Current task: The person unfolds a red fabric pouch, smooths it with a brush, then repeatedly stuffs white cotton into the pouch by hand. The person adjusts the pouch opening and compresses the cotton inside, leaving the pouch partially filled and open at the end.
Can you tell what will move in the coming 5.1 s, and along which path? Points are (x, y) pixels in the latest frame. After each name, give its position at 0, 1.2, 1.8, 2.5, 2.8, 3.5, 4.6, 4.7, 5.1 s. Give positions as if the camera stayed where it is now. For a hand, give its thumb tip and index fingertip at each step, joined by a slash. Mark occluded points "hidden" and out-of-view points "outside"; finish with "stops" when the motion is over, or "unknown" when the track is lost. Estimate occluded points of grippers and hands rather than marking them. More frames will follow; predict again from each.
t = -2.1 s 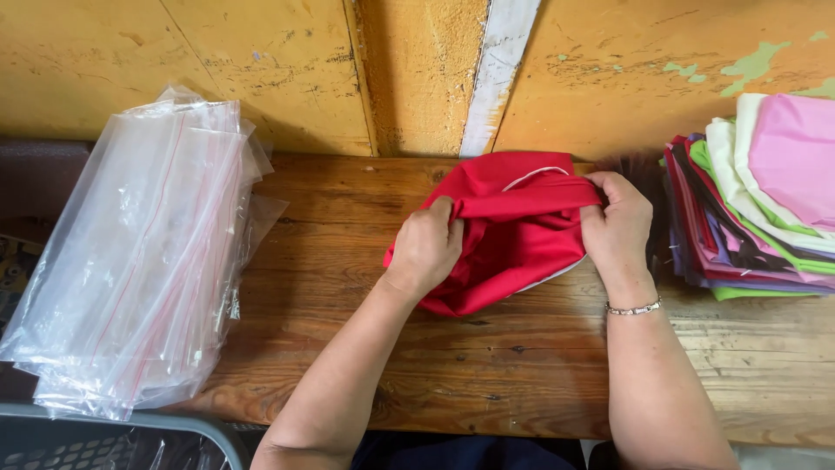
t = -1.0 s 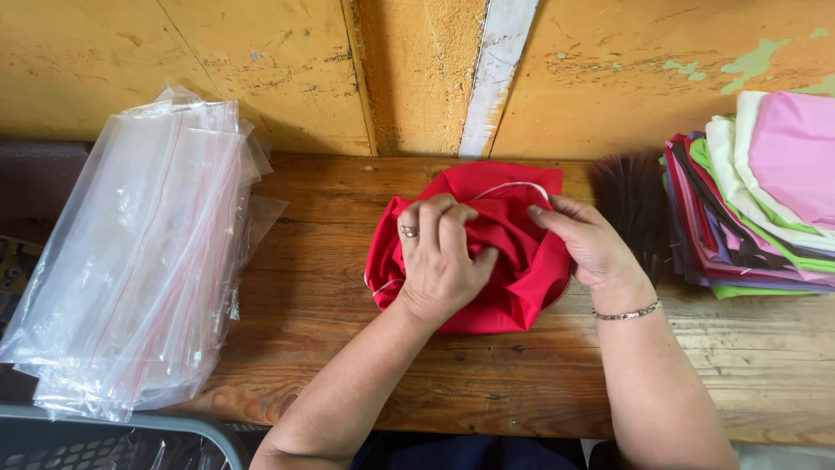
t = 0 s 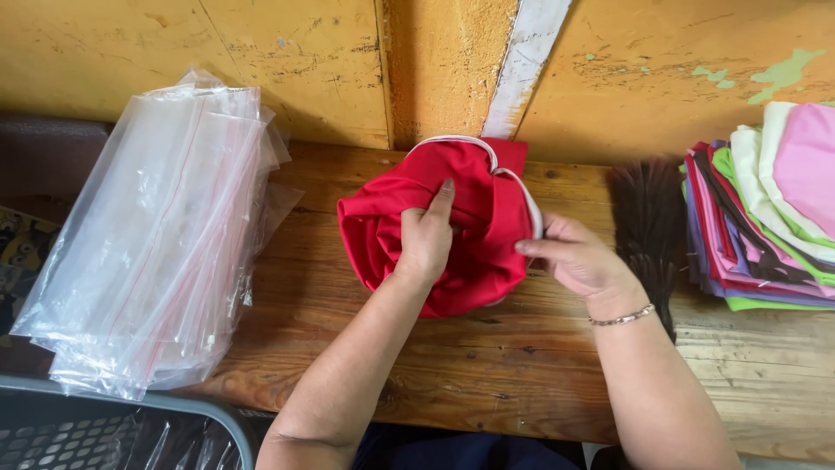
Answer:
red fabric pouch with white zipper: (444, 225) (534, 213) (504, 231) (491, 221) (494, 229) stops
left hand: (448, 192)/(453, 196) (501, 228)/(467, 195) (508, 292)/(523, 223) (496, 267)/(502, 219) (585, 318)/(586, 295) outside outside outside outside
right hand: (516, 250)/(511, 230) (702, 205)/(694, 171) (553, 293)/(549, 288) (537, 315)/(542, 285) outside/(756, 440) outside outside outside outside

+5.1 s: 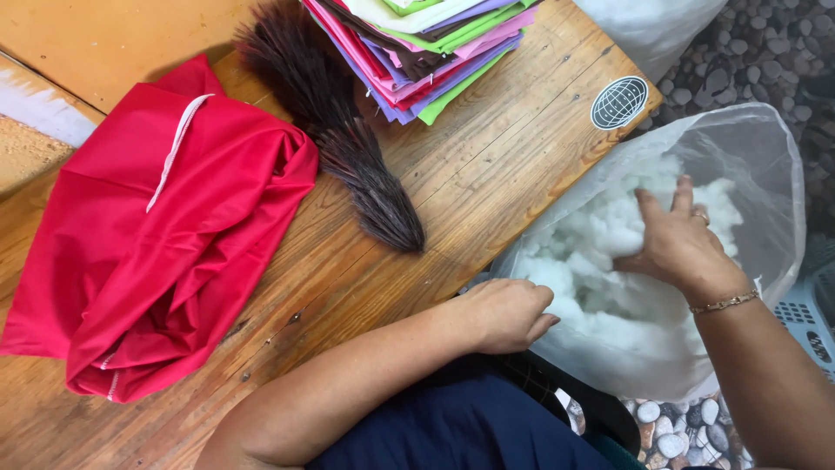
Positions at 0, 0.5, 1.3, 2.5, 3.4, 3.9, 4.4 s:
clump of white cotton stuffing: (633, 228) (616, 234) (732, 246) (700, 256) (686, 215) (596, 152) (258, 187)
left hand: (557, 320)/(527, 315) (548, 317)/(536, 314) (564, 311)/(563, 285) (594, 287)/(586, 241) (597, 244)/(568, 172) (490, 200)/(470, 148) (226, 213)/(193, 162)
right hand: (612, 268)/(639, 191) (596, 262)/(599, 235) (750, 203)/(746, 219) (737, 176)/(784, 212) (522, 115)/(548, 115) unknown

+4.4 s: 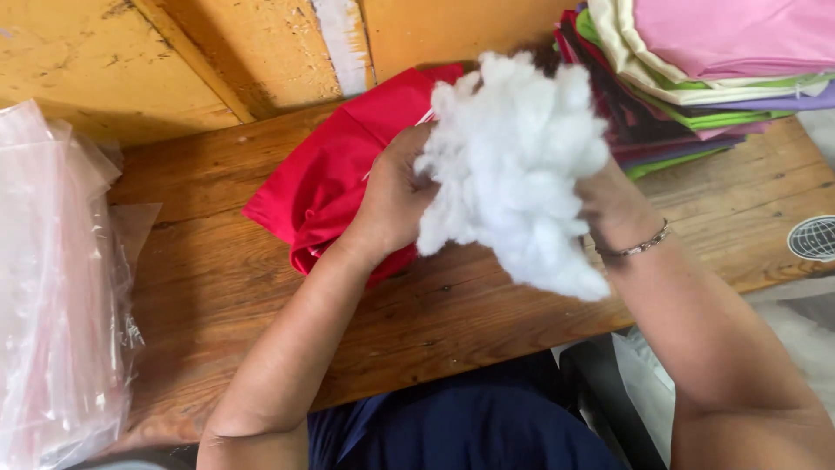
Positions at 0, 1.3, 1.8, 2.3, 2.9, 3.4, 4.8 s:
red fabric pouch with white zipper: (346, 170) (394, 156) (395, 151) (408, 144) (399, 143) (401, 136) (396, 144)
clump of white cotton stuffing: (515, 170) (445, 223) (431, 222) (447, 235) (425, 232) (440, 202) (426, 210)
left hand: (463, 180)/(464, 134) (387, 172)/(376, 155) (387, 180)/(385, 144) (391, 166)/(398, 156) (381, 217)/(349, 156) (363, 197)/(358, 171) (401, 243)/(384, 151)
right hand: (612, 196)/(624, 150) (429, 242)/(417, 225) (426, 241)/(404, 152) (404, 216)/(416, 203) (406, 250)/(388, 181) (395, 215)/(399, 195) (436, 258)/(415, 179)

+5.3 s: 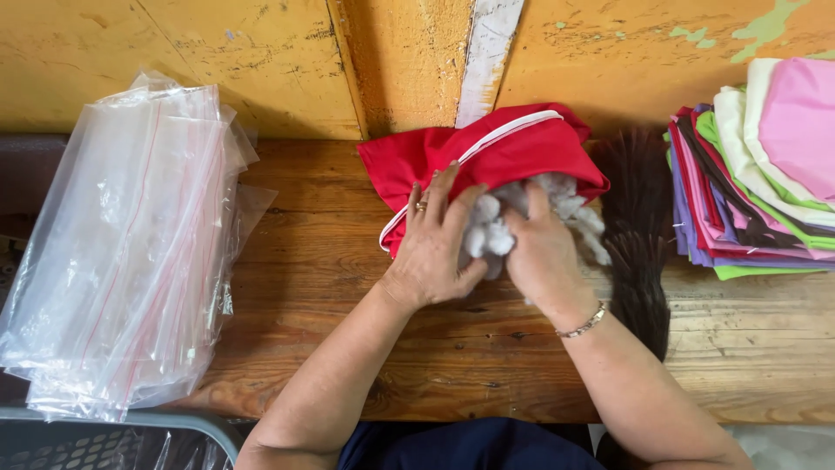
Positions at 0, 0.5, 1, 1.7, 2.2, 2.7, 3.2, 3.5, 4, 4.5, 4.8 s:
red fabric pouch with white zipper: (480, 176) (475, 176) (475, 173) (465, 171) (494, 208) (489, 199) (485, 196) (488, 198) (481, 202) (474, 207) (471, 207)
clump of white cotton stuffing: (519, 228) (519, 233) (507, 227) (499, 215) (498, 222) (507, 228) (503, 225) (499, 239) (529, 231) (505, 232) (493, 239)
left hand: (479, 256)/(484, 190) (470, 252)/(480, 206) (488, 279)/(501, 198) (488, 253)/(456, 180) (399, 214)/(398, 190) (420, 235)/(427, 182) (439, 239)/(419, 210) (452, 265)/(440, 206) (455, 243)/(465, 215) (463, 207)/(458, 171) (461, 210)/(457, 178)
right hand: (511, 240)/(502, 209) (558, 247)/(585, 223) (494, 245)/(502, 204) (524, 202)/(593, 131) (577, 198)/(614, 173) (558, 242)/(586, 173) (570, 220)/(597, 191) (502, 258)/(516, 212) (442, 276)/(443, 269) (458, 274)/(448, 240) (497, 240)/(492, 228)

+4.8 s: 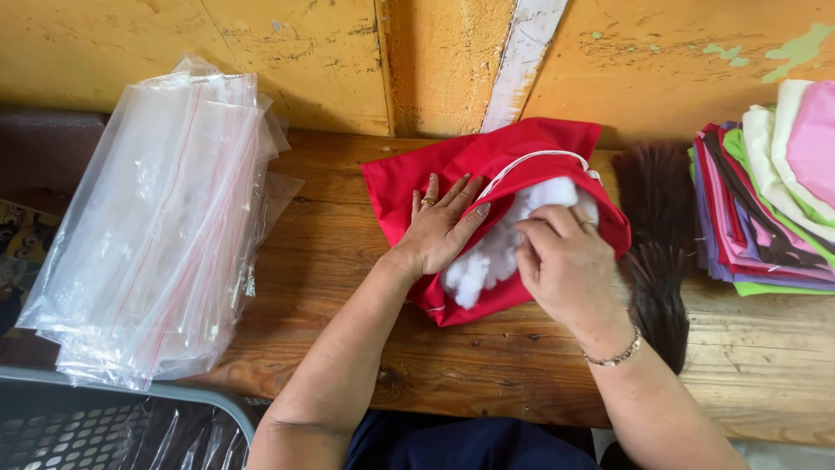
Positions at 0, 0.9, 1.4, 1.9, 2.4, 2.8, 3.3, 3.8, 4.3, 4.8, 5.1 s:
red fabric pouch with white zipper: (496, 209) (497, 211) (497, 209) (494, 209) (487, 206) (501, 213) (490, 209) (480, 212) (475, 227) (480, 218) (481, 223)
clump of white cotton stuffing: (515, 242) (509, 247) (513, 252) (519, 245) (546, 250) (548, 251) (527, 241) (534, 236) (502, 262) (524, 240) (520, 246)
left hand: (487, 211)/(482, 180) (492, 225)/(498, 198) (499, 244)/(499, 196) (480, 232)/(492, 195) (515, 253)/(528, 217) (499, 232)/(506, 182) (475, 245)/(494, 208) (456, 247)/(467, 185) (500, 249)/(488, 179) (502, 244)/(488, 183) (516, 255)/(504, 189)
right hand: (520, 243)/(515, 231) (528, 247)/(527, 221) (518, 268)/(529, 234) (474, 298)/(475, 269) (460, 293)/(458, 274) (464, 293)/(464, 279) (541, 241)/(554, 227) (561, 246)/(588, 191) (527, 250)/(542, 234) (585, 200)/(586, 201) (545, 232)/(572, 209)

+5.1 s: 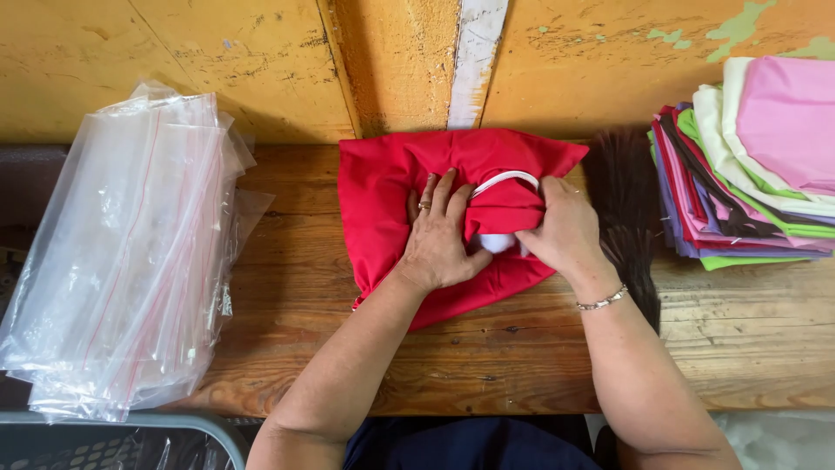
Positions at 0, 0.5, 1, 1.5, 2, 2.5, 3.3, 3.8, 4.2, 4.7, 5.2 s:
red fabric pouch with white zipper: (454, 222) (452, 223) (461, 221) (462, 218) (466, 213) (494, 218) (500, 221) (489, 218) (489, 224) (480, 221) (465, 211)
clump of white cotton stuffing: (494, 242) (483, 245) (504, 245) (507, 240) (510, 235) hidden hidden hidden hidden (506, 248) (468, 232)
left hand: (490, 250)/(473, 187) (458, 233)/(463, 198) (497, 253)/(486, 188) (464, 230)/(456, 214) (461, 246)/(449, 186) (471, 255)/(464, 207) (492, 262)/(489, 233) (463, 236)/(473, 200) (475, 246)/(475, 196) (439, 248)/(455, 202) (428, 238)/(412, 178)
right hand: (517, 226)/(542, 201) (533, 207)/(540, 196) (526, 210)/(536, 184) (548, 222)/(553, 172) (540, 233)/(553, 168) (530, 233)/(555, 166) (469, 287)/(474, 290) (453, 305)/(446, 295) (496, 272)/(493, 253) (536, 242)/(526, 195) (499, 227)/(522, 182)

